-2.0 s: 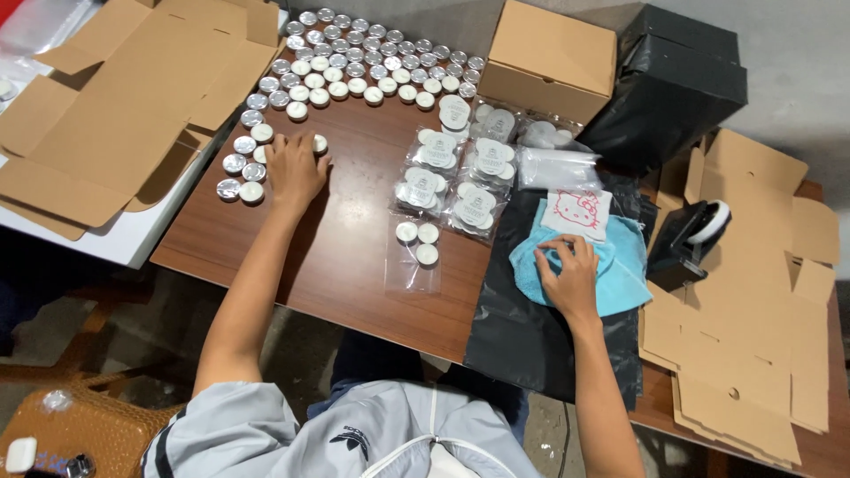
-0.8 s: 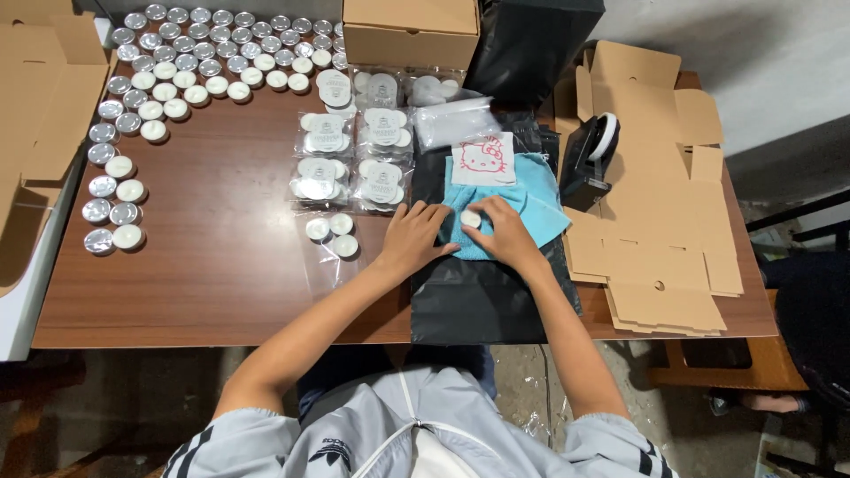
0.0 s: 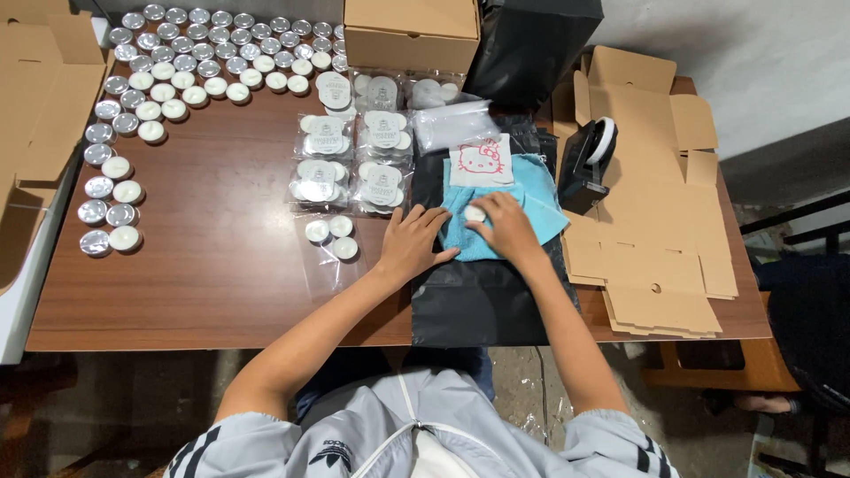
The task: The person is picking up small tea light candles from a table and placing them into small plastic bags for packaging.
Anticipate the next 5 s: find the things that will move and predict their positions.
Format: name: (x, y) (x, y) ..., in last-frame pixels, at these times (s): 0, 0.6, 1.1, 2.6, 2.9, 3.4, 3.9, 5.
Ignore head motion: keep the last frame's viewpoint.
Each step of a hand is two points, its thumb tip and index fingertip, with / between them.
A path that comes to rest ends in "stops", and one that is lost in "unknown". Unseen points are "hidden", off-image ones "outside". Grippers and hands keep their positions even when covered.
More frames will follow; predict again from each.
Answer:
white tea light candle: (474, 214) (473, 223) (473, 213) (470, 228) (469, 220) (441, 238) (354, 298) (334, 269)
left hand: (458, 247)/(447, 216) (459, 248)/(448, 216) (458, 247)/(449, 215) (458, 248)/(449, 215) (459, 247)/(449, 215) (357, 301)/(343, 264) (320, 288)/(319, 283) (317, 280)/(314, 277)
right hand: (466, 226)/(470, 206) (465, 236)/(471, 214) (466, 224)/(473, 203) (468, 239)/(468, 214) (467, 231)/(466, 210) (440, 257)/(437, 226) (352, 316)/(346, 291) (331, 304)/(330, 288)

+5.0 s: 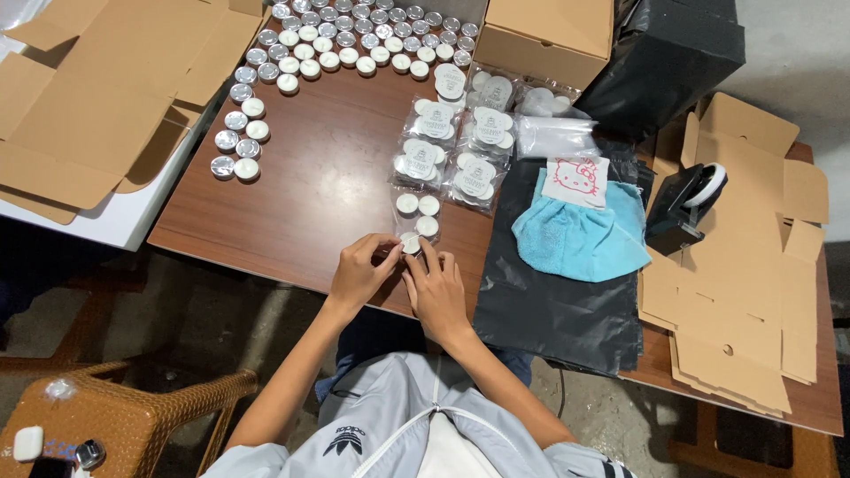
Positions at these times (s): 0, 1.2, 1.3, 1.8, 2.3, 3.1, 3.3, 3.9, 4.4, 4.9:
white tea light candle: (410, 243) (410, 251) (410, 248) (404, 225) stops
round white paper label: (450, 81) (450, 81) (450, 81) (450, 81) (450, 81) (445, 75) (445, 75) (443, 76) (468, 182) (431, 255)
left hand: (401, 246)/(399, 243) (404, 251)/(404, 242) (401, 254)/(402, 245) (398, 252)/(400, 244) (393, 254)/(396, 243) (394, 254)/(395, 246) (394, 254)/(396, 246) (394, 252)/(396, 244) (423, 236)/(412, 206) (428, 254)/(428, 253)
right hand: (406, 273)/(409, 258) (412, 267)/(421, 256) (409, 263)/(418, 252) (405, 267)/(410, 252) (415, 278)/(415, 267) (444, 91)/(453, 83) (445, 92)/(454, 83) (454, 88)/(455, 83) (456, 196)/(454, 190) (447, 252)/(444, 238)

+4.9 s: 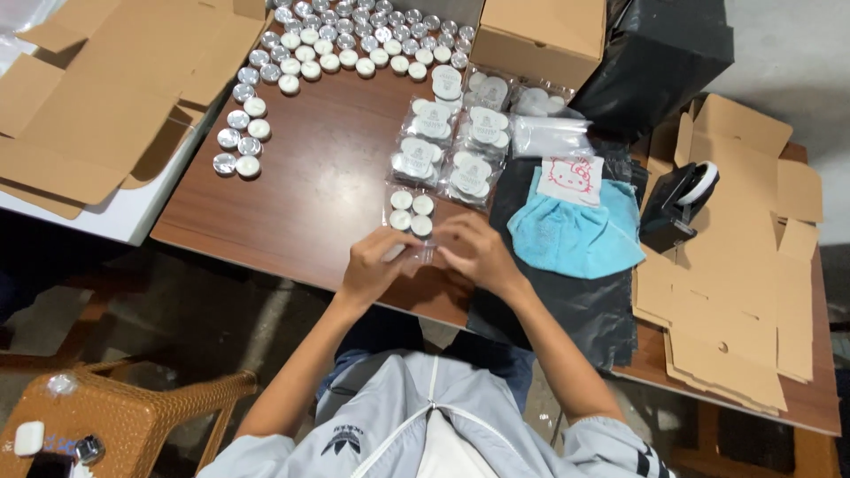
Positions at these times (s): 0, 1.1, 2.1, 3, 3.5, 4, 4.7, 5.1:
clear plastic bag of tea lights: (410, 220) (411, 214) (408, 211) (407, 216) (419, 221) (452, 242) (462, 253) (464, 241)
round white paper label: (422, 248) (410, 222) (409, 202) (407, 205) hidden hidden hidden hidden
left hand: (420, 248)/(420, 246) (400, 243)/(399, 237) (405, 243)/(404, 236) (392, 265)/(395, 236) (390, 215)/(392, 214) (429, 221)/(433, 214) (446, 277)/(450, 244) (449, 260)/(455, 240)
right hand: (438, 246)/(435, 232) (427, 234)/(413, 233) (429, 230)/(422, 217) (429, 245)/(421, 230) (442, 226)/(442, 221) (475, 224)/(472, 218) (530, 234)/(530, 221) (682, 212)/(690, 226)

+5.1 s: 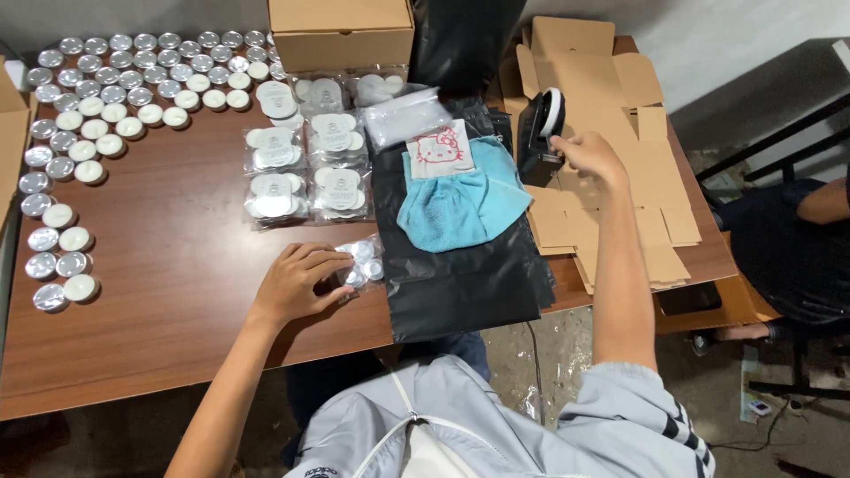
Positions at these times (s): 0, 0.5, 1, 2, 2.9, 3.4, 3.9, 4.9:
piece of clear tape: hidden (552, 147) (550, 158) (547, 167) (451, 207) (355, 261) (345, 270) hidden
left hand: (351, 288)/(349, 266) (353, 287)/(351, 265) (355, 283)/(351, 262) (354, 285)/(350, 263) (353, 286)/(347, 266) (339, 288)/(330, 266) (337, 288)/(336, 265) (337, 287)/(341, 278)
right hand: (548, 144)/(561, 152) (563, 140)/(567, 156) (561, 155)/(563, 169) (546, 165)/(548, 172) (446, 209)/(447, 204) (356, 261)/(369, 237) (346, 268)/(358, 248) (378, 245)/(375, 227)

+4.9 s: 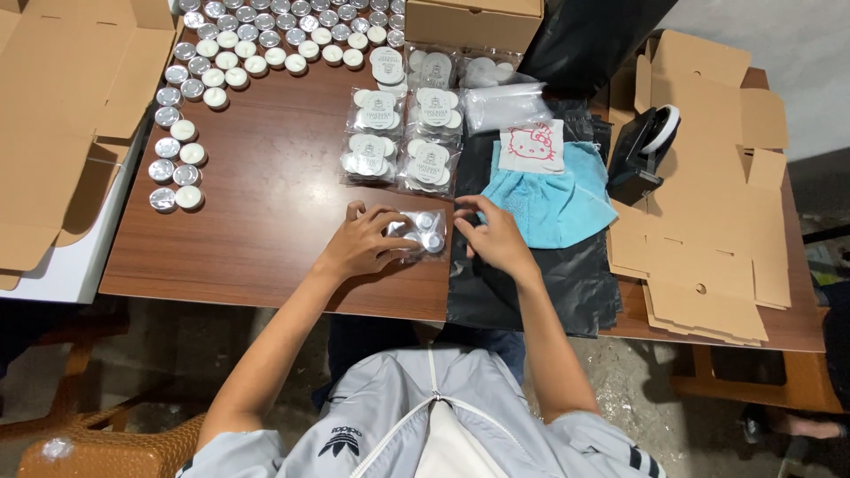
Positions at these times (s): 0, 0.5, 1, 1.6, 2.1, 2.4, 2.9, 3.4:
clear plastic bag of tea lights: (420, 232) (417, 243) (404, 179) (379, 101) (375, 100) (368, 108) hidden hidden
sealed labelled tea light packet: (434, 109) (434, 109) (434, 109) (434, 109) (427, 94) (391, 96) (386, 96) (380, 106)
sealed labelled tea light packet: hidden hidden hidden hidden hidden (430, 119) (446, 93) (374, 85)
left hand: (409, 252)/(414, 245) (401, 238)/(390, 220) (378, 201)/(387, 176) (360, 120)/(367, 101) (359, 115)/(357, 96) (359, 113)/(359, 92) (366, 118)/(364, 95) (346, 108)/(340, 105)
right hand: (460, 221)/(458, 204) (427, 243)/(433, 219) (420, 193)/(413, 177) (408, 127)/(405, 104) (426, 121)/(424, 76) (404, 124)/(397, 74) (440, 125)/(450, 76) (415, 101)/(412, 66)

